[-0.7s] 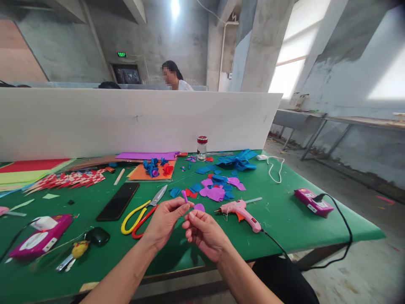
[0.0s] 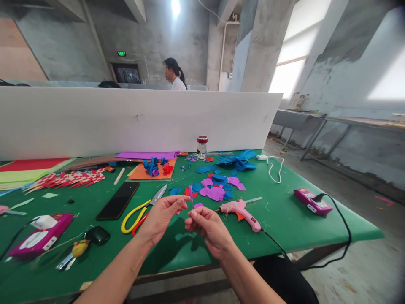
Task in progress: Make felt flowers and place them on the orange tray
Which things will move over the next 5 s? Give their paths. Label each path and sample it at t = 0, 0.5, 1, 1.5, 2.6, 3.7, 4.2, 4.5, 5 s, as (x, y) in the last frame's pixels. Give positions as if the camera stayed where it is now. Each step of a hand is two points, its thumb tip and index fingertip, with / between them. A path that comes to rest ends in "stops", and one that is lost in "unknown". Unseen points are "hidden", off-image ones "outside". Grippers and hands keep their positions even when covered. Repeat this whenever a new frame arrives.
thin stick with purple felt bud: (191, 193) (188, 203) (194, 220) (196, 221) (187, 202) (188, 203) (191, 201) (184, 197) (195, 203)
left hand: (187, 201)/(190, 201) (192, 210)/(191, 216) (194, 219)/(201, 217) (194, 220)/(202, 217) (191, 211)/(189, 211) (188, 203)/(189, 209) (197, 213)/(194, 214) (190, 206)/(190, 209) (201, 216)/(198, 222)
right hand: (192, 212)/(190, 216) (187, 217)/(188, 219) (194, 216)/(188, 218) (193, 217)/(189, 219) (187, 226)/(189, 230) (190, 224)/(189, 226) (191, 222)/(191, 226) (196, 209)/(194, 215) (197, 212)/(196, 212)

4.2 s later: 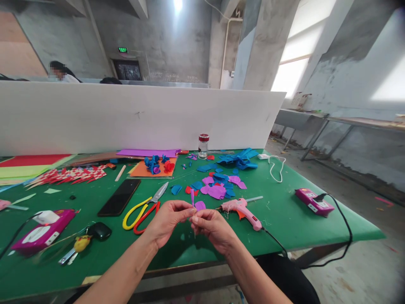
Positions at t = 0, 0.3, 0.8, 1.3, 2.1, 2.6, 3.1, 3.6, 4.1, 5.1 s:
thin stick with purple felt bud: (192, 198) (186, 194) (197, 200) (199, 205) (200, 203) (200, 203) (196, 205) (193, 197) (189, 199) (177, 190)
left hand: (198, 211)/(195, 212) (192, 203)/(191, 207) (203, 214)/(199, 219) (205, 216)/(201, 220) (206, 215)/(200, 221) (205, 214)/(201, 218) (198, 210)/(196, 213) (195, 206)/(194, 202) (195, 208)/(191, 207) (184, 196)/(183, 198)
right hand: (192, 219)/(193, 223) (198, 207)/(195, 212) (198, 209)/(197, 210) (197, 214)/(201, 214) (198, 212)/(203, 214) (199, 211)/(201, 210) (195, 214)/(195, 209) (193, 218)/(194, 221) (192, 226)/(192, 228) (213, 203)/(209, 205)

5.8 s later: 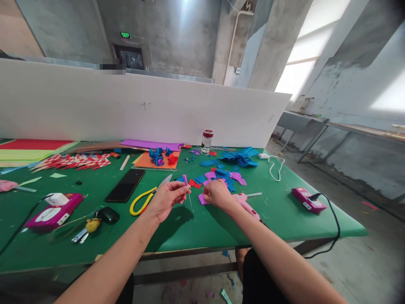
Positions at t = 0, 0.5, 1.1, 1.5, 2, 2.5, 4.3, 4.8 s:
thin stick with purple felt bud: (186, 182) (186, 182) (187, 182) (188, 183) (187, 183) (187, 183) (185, 183) (192, 198)
purple felt petal: (203, 199) (202, 199) (202, 198) (202, 199) (203, 198) (203, 198) (202, 215) (202, 213)
left hand: (191, 188)/(190, 189) (193, 189)/(190, 191) (193, 190)/(191, 191) (193, 190)/(192, 190) (193, 190)/(191, 191) (193, 191)/(191, 191) (190, 189)/(186, 191) (194, 208)/(191, 213)
right hand: (208, 194)/(205, 195) (206, 196)/(205, 198) (206, 196)/(205, 198) (207, 196)/(205, 198) (207, 195)/(205, 196) (207, 195)/(206, 196) (211, 211)/(212, 215) (202, 237)/(200, 219)

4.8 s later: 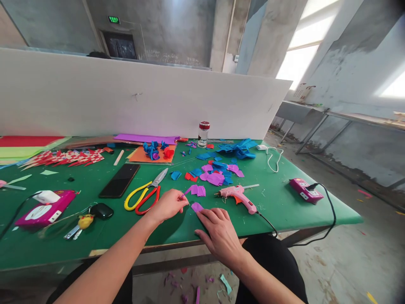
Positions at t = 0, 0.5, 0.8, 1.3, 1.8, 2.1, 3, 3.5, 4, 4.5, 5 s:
pink hot glue gun: (238, 194) (238, 194) (238, 194) (238, 193) (239, 199) (238, 199) (230, 204) (227, 206) stops
left hand: (189, 201)/(187, 207) (197, 197)/(190, 207) (196, 203)/(192, 208) (196, 204)/(192, 209) (194, 204)/(191, 210) stops
right hand: (197, 230)/(195, 212) (195, 230)/(196, 211) (195, 234)/(195, 212) (247, 199)/(253, 205) (255, 198)/(256, 205) (244, 204)/(246, 209) (232, 216)/(230, 203) (230, 217)/(225, 206) (229, 218)/(224, 204) (228, 218)/(224, 208) (230, 217)/(226, 205)

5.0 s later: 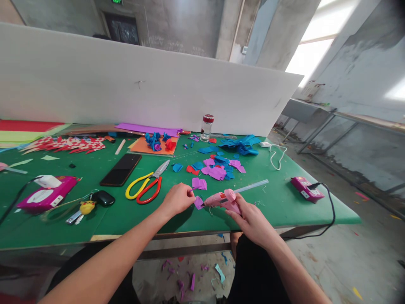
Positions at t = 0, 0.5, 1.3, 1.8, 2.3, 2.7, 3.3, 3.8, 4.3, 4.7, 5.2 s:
thin stick with purple felt bud: hidden hidden hidden hidden hidden hidden hidden (188, 177) (180, 173) (179, 160) (192, 163)
purple felt petal: (199, 203) (199, 203) (199, 202) (199, 204) (199, 203) (199, 203) (199, 202) (197, 195) (192, 187) (201, 169) (211, 163)
pink hot glue gun: (226, 199) (228, 199) (225, 199) (229, 198) (230, 197) (227, 199) (237, 190) (237, 191) (240, 192) stops
left hand: (192, 198)/(193, 202) (192, 198)/(192, 203) (191, 198)/(192, 203) (193, 198)/(193, 203) (193, 198)/(192, 203) (192, 198)/(192, 203) (195, 197)/(193, 202) (195, 191)/(191, 194) (187, 185)/(183, 190) (181, 170)/(185, 169) (192, 172)/(188, 174)
right hand: (230, 211)/(226, 198) (232, 210)/(228, 199) (229, 212)/(225, 200) (232, 209)/(229, 197) (234, 208)/(231, 197) (232, 210)/(228, 199) (241, 197)/(243, 203) (239, 189)/(240, 191) (195, 188)/(190, 190) (205, 169)/(201, 177) (216, 164)/(211, 170)

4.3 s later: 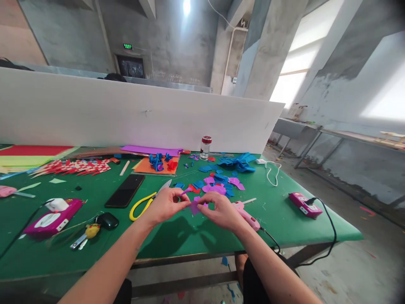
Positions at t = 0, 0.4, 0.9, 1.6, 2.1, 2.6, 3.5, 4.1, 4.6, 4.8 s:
thin stick with purple felt bud: (186, 192) (185, 179) (196, 183) (200, 181) (202, 183) (203, 188) (203, 191) stops
purple felt petal: (197, 205) (204, 188) (213, 182) (210, 184) (210, 186) (209, 186) (209, 186) (209, 187) (205, 189) (206, 189)
left hand: (192, 203)/(189, 208) (187, 189)/(190, 188) (197, 191)/(192, 193) (203, 197)/(198, 202) (204, 198)/(199, 202) (205, 200)/(199, 203) (206, 201)/(200, 204) (206, 201)/(200, 205) stops
right hand: (199, 206)/(195, 208) (208, 187)/(205, 195) (218, 183)/(214, 189) (214, 185)/(211, 195) (214, 185)/(209, 194) (214, 187)/(209, 196) (214, 186)/(209, 193) (214, 186)/(209, 193) (206, 191)/(204, 188) (204, 194)/(203, 187)

